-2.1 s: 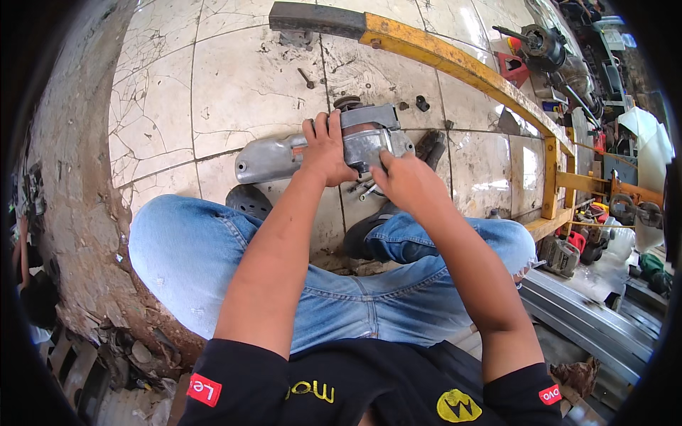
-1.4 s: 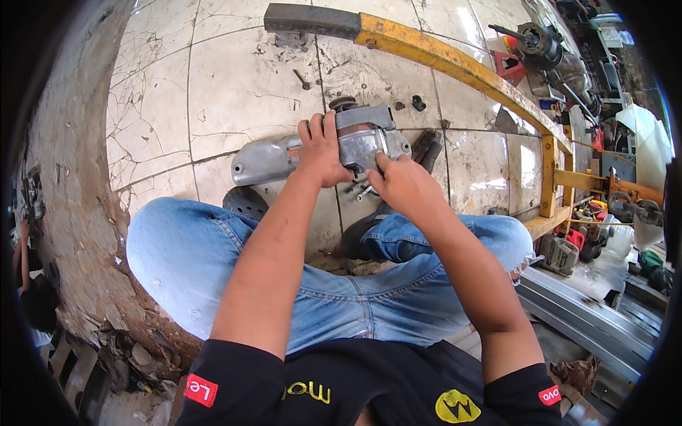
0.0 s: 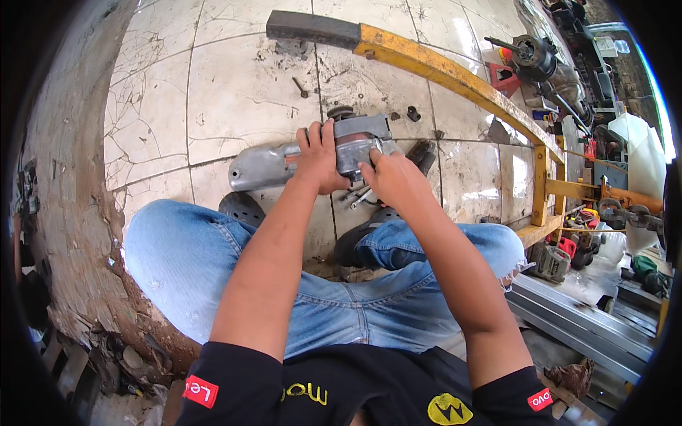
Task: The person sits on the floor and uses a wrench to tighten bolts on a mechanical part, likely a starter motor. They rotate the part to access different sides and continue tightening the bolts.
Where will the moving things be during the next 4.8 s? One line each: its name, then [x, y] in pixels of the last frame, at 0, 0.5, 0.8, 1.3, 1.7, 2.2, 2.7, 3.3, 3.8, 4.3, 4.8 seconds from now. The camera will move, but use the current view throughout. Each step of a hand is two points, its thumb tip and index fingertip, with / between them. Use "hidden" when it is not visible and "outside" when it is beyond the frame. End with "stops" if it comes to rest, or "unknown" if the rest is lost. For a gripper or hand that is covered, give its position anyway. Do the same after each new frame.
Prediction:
metal scraper with dark handle: [378, 150] [379, 154] [379, 153] [378, 150] [379, 149] [378, 150] [398, 173] [385, 179] [378, 173] [376, 160] [377, 158]
left hand: [344, 184]/[326, 121] [342, 183]/[325, 121] [342, 183]/[325, 121] [344, 184]/[325, 122] [344, 182]/[325, 119] [344, 182]/[328, 119] [347, 175]/[324, 117] [334, 175]/[319, 117] [333, 186]/[317, 126] [339, 190]/[323, 127] [338, 181]/[322, 120]
right hand: [362, 171]/[376, 166] [366, 178]/[381, 173] [365, 176]/[380, 172] [365, 176]/[377, 171] [363, 168]/[375, 164] [366, 172]/[377, 165] [387, 175]/[395, 161] [374, 190]/[393, 160] [369, 188]/[375, 179] [368, 179]/[376, 175] [364, 172]/[374, 172]

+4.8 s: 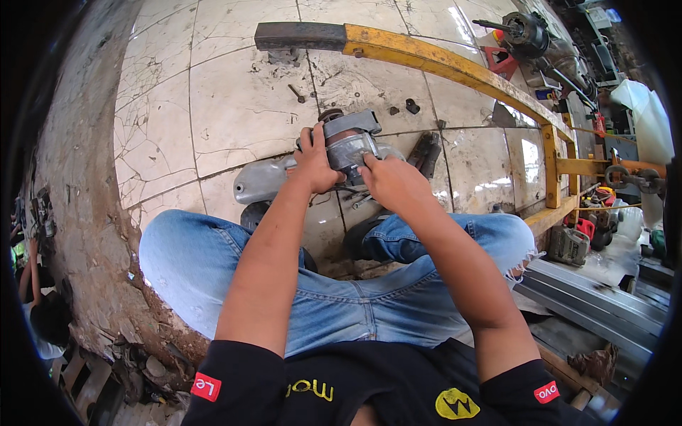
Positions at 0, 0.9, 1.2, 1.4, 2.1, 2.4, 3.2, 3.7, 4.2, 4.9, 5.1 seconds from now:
gray metal alternator with pulley: [346, 143] [348, 149] [344, 144] [345, 143] [347, 144] [347, 143] [343, 142] [343, 144] [340, 152] [344, 157] [346, 158]
metal scraper with dark handle: [374, 152] [393, 174] [385, 178] [378, 163] [371, 145] [371, 145] [389, 157] [397, 155] [382, 172] [386, 182] [393, 184]
left hand: [341, 180]/[319, 122] [345, 185]/[318, 129] [347, 181]/[312, 130] [347, 180]/[313, 129] [352, 182]/[317, 130] [349, 180]/[317, 127] [341, 179]/[314, 123] [322, 140]/[305, 127] [318, 139]/[309, 139] [316, 160]/[300, 134] [329, 175]/[312, 132]
right hand: [362, 168]/[373, 167] [384, 164]/[395, 146] [370, 172]/[384, 146] [369, 167]/[379, 144] [361, 163]/[368, 156] [359, 164]/[367, 155] [356, 114]/[366, 121] [357, 124]/[372, 114] [365, 130]/[388, 123] [365, 143]/[379, 133] [373, 147]/[382, 136]

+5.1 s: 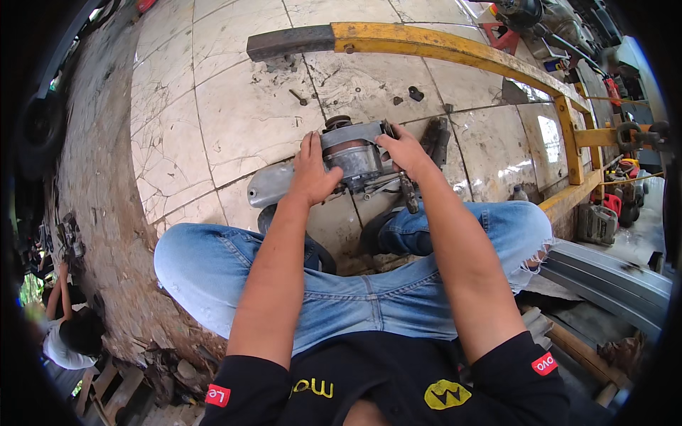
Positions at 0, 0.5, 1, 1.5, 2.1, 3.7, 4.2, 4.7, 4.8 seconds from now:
metal scraper with dark handle: [402, 174] [441, 186] [382, 163] [380, 160] [381, 155] [398, 198] [396, 186] [384, 154] [383, 151]
left hand: [335, 171]/[314, 132] [350, 189]/[317, 133] [353, 189]/[320, 135] [352, 189]/[322, 133] [351, 192]/[322, 134] [355, 192]/[323, 137] stops
right hand: [375, 138]/[386, 127] [390, 171]/[382, 157] [375, 190]/[378, 169] [369, 179]/[376, 171] [368, 179]/[376, 170] [375, 165]/[379, 163] [376, 154]/[375, 158] [373, 173]/[378, 155] [369, 174]/[376, 158]

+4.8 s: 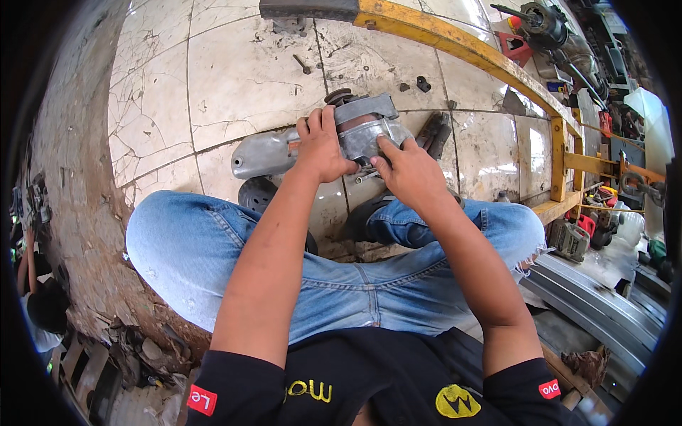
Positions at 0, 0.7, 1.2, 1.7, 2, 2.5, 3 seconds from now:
metal scraper with dark handle: [393, 137] [387, 133] [388, 124] [384, 128] [387, 130] [384, 123] [390, 132]
right hand: [376, 159]/[384, 143] [367, 148]/[381, 146] [366, 142]/[380, 139] [365, 150]/[380, 146] [368, 148]/[382, 144] stops

